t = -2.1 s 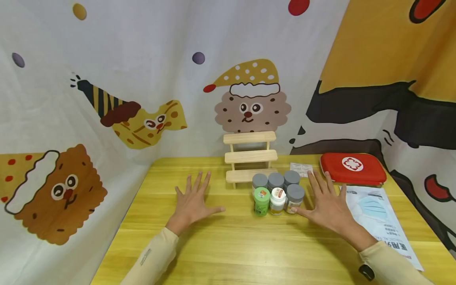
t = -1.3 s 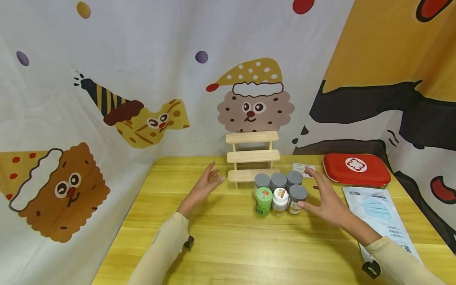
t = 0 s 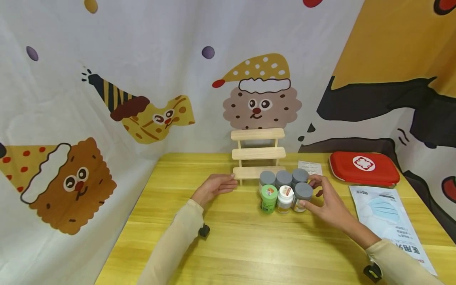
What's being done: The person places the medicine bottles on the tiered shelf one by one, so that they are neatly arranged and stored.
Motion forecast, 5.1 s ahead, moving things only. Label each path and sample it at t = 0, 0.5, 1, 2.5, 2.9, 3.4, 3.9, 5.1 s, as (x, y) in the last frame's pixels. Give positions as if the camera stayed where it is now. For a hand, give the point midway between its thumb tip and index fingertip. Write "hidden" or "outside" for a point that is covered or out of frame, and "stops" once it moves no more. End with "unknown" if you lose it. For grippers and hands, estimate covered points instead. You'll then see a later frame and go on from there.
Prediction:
gray-capped medicine bottle: (302, 197) (302, 197) (302, 196) (301, 177) (292, 161) (276, 149) (264, 137) (245, 123)
right hand: (306, 190) (305, 192) (305, 191) (306, 171) (295, 156) (280, 142) (267, 130) (246, 114)

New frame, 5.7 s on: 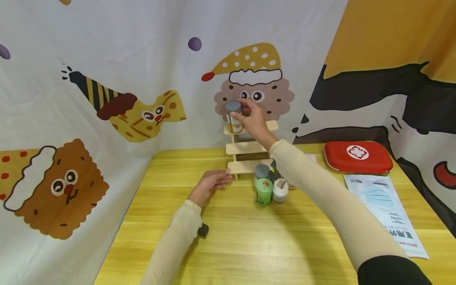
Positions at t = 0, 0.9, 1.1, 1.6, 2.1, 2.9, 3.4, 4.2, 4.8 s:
right hand: (235, 106) (250, 118) (262, 125) (284, 150) (292, 171) (288, 185) (285, 186) stops

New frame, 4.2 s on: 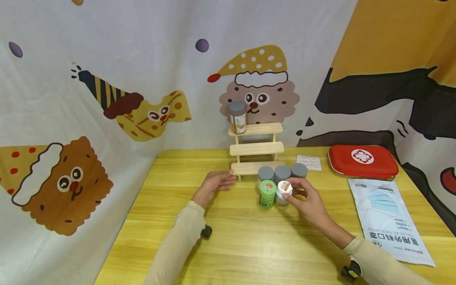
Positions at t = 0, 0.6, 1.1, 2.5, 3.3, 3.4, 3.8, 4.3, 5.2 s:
white medicine bottle: (284, 193) (285, 191) (289, 182) (276, 136) (264, 114) (264, 113) (258, 116) (255, 116) (253, 115)
right hand: (287, 188) (288, 185) (294, 175) (280, 128) (267, 106) (266, 105) (262, 106) (258, 107) (257, 106)

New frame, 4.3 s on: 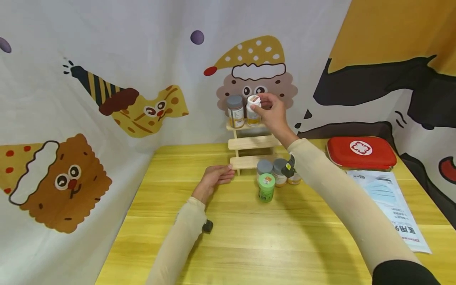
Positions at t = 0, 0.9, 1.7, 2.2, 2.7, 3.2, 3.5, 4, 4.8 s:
right hand: (256, 100) (254, 100) (263, 121) (269, 146) (272, 164) (272, 175) (270, 182) (268, 183) (266, 186)

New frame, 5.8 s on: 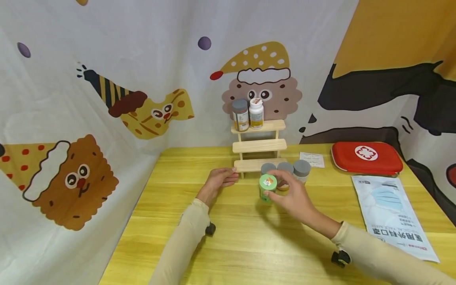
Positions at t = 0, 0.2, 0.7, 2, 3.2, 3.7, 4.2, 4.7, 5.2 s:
green medicine bottle: (267, 188) (268, 184) (271, 167) (274, 124) (274, 112) stops
right hand: (268, 184) (269, 179) (273, 160) (276, 118) (277, 102) (277, 100) (278, 100) (281, 101) (286, 110)

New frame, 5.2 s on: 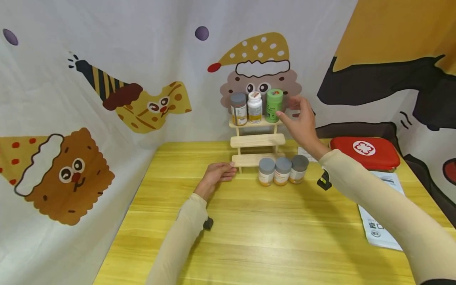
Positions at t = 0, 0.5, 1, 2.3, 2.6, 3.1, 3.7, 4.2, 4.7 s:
gray-capped medicine bottle: (298, 169) (298, 169) (298, 169) (298, 169) (298, 169) (299, 169) (299, 161) (297, 143) (277, 135)
right hand: (285, 104) (291, 123) (298, 142) (299, 164) (299, 164) (300, 163) (301, 155) (298, 137) (278, 128)

